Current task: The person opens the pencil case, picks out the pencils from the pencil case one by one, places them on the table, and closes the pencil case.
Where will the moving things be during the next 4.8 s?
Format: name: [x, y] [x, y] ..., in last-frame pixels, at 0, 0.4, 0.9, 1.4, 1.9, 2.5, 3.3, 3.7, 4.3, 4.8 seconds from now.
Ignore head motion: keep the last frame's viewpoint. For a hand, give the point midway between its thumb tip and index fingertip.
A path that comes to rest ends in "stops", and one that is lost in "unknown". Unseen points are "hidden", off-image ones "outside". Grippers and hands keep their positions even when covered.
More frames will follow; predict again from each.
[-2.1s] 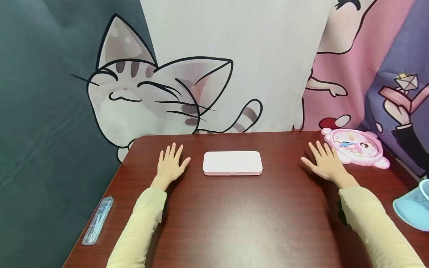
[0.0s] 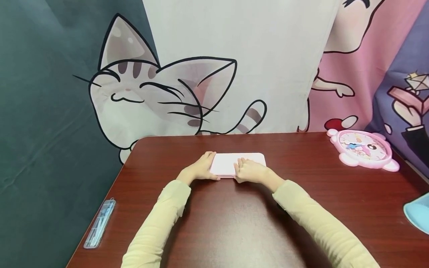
green pencil: hidden hidden hidden hidden hidden hidden hidden [243, 155] [271, 151] [289, 150]
left hand: [217, 165] [218, 165] [216, 166] [215, 165] [209, 155] [212, 156] [213, 161] stops
right hand: [236, 169] [237, 170] [257, 165] [257, 161] [262, 145] [263, 153] [257, 162] [264, 153] [293, 151] [312, 153]

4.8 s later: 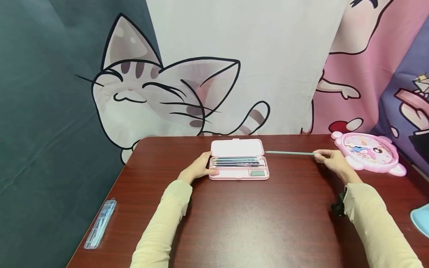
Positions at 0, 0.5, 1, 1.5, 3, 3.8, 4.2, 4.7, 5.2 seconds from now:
dark teal pencil with white lettering: hidden hidden hidden hidden [241, 158] [278, 153] [294, 155] stops
right hand: [315, 155] [313, 157] [313, 155] [305, 153] [260, 156] [296, 153] [315, 157] stops

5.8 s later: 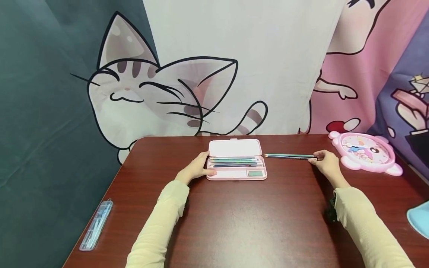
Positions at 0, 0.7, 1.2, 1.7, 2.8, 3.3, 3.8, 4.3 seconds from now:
dark blue pencil: hidden hidden hidden [235, 164] [261, 156] [288, 156] stops
right hand: [313, 158] [293, 156] [264, 157] [256, 164] [284, 155] [314, 158] [310, 159] [309, 157]

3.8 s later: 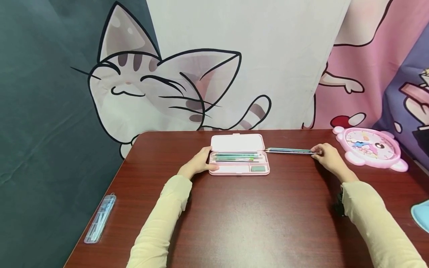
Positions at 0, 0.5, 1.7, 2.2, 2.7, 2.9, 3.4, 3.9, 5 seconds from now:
teal pencil: hidden hidden hidden [238, 155] [238, 155] [240, 154] [263, 148] [289, 151] [293, 154]
right hand: [314, 155] [313, 152] [258, 155] [255, 155] [256, 153] [260, 151] [280, 148] [311, 153] [307, 152]

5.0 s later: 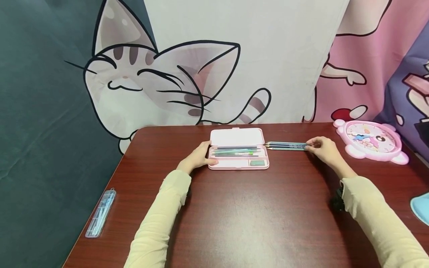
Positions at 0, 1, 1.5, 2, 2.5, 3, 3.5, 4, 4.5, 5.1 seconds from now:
light green pencil: hidden [237, 151] [236, 150] [260, 145] [293, 149] [295, 150] [296, 151] stops
right hand: [308, 146] [254, 151] [256, 149] [281, 144] [314, 149] [318, 151] [314, 150] [270, 150] [256, 158] [264, 150]

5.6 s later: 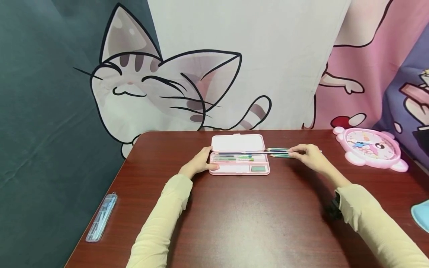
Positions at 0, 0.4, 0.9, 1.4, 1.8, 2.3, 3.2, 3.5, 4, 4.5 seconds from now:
dark green pencil: [268, 152] [291, 155] [298, 159] [298, 159] [298, 158] [301, 161] stops
navy pencil: [237, 153] [237, 153] [237, 153] [237, 153] [237, 153] [237, 153] [242, 151] [251, 149] [278, 150] [300, 158]
right hand: [289, 154] [311, 156] [319, 161] [319, 162] [313, 159] [270, 153] [255, 152] [264, 149] [293, 152] [318, 161]

